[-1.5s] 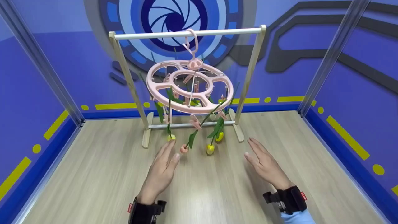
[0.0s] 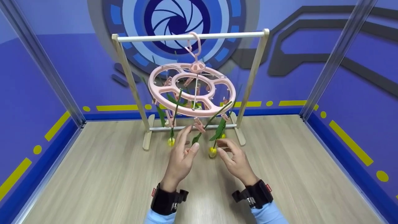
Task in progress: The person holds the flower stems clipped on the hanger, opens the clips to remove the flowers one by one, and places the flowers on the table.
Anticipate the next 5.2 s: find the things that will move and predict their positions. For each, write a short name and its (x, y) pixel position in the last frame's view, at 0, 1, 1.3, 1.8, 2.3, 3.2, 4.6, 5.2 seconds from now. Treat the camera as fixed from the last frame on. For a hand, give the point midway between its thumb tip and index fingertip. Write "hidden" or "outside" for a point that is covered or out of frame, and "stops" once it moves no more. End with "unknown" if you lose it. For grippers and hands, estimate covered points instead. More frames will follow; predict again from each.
pale pink tulip: (202, 131) (202, 130) (205, 130) (207, 132) (206, 131) (204, 139) stops
right hand: (219, 147) (204, 135) (204, 137) (205, 139) (205, 141) (204, 147) stops

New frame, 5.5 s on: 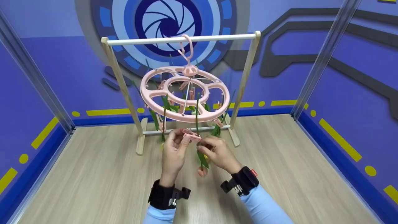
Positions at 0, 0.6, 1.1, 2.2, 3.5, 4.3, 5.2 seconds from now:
pale pink tulip: (198, 143) (199, 143) (199, 143) (200, 143) (202, 142) (208, 143) (219, 143)
right hand: (200, 150) (201, 149) (202, 150) (202, 149) (205, 149) (210, 149) (219, 152)

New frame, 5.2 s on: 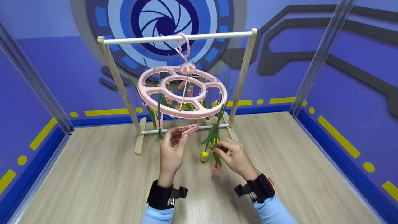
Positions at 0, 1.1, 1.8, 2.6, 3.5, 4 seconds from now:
pale pink tulip: (217, 142) (237, 144) (252, 147) (262, 146) (265, 151) (265, 154)
left hand: (187, 134) (189, 140) (203, 148) (212, 154) (222, 162) (230, 169)
right hand: (217, 151) (236, 151) (251, 153) (261, 151) (266, 155) (265, 157)

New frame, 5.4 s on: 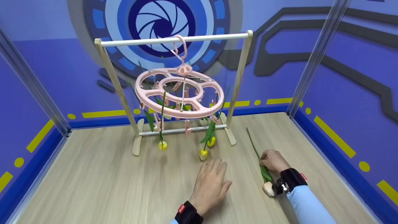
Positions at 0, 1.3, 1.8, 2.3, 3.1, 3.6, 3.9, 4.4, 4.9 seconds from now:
yellow tulip: (161, 123) (161, 123) (161, 123) (161, 123) (161, 123) (161, 123) (161, 123) (161, 124) (171, 125)
right hand: (262, 164) (251, 157) (244, 157) (231, 154) (217, 151) (207, 151) (201, 150) (193, 149) (188, 147)

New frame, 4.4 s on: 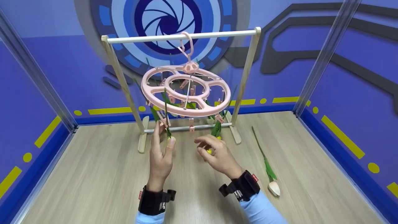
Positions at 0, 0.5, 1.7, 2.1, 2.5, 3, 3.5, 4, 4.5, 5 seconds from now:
yellow tulip: (167, 121) (177, 123) (193, 128) stops
pink clip: (164, 121) (172, 122) (188, 126) (188, 126) (188, 128) (188, 132) stops
left hand: (168, 133) (172, 134) (190, 135) (188, 130) (187, 128) (187, 132) stops
right hand: (199, 147) (193, 146) (194, 140) (196, 140) (195, 141) (197, 142) (196, 140) (197, 140) stops

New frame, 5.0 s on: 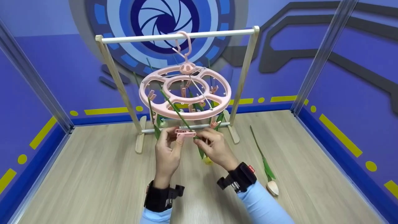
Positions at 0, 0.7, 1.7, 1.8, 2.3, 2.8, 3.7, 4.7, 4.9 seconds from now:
yellow tulip: (191, 131) (191, 131) (192, 130) (193, 130) (194, 130) (196, 130) (200, 133) (218, 137) (223, 138)
pink clip: (185, 133) (186, 134) (186, 134) (186, 133) (186, 133) (186, 133) (184, 132) (177, 124) (177, 123)
right hand: (197, 141) (197, 142) (198, 141) (198, 141) (199, 142) (201, 142) (205, 144) (222, 148) (226, 149)

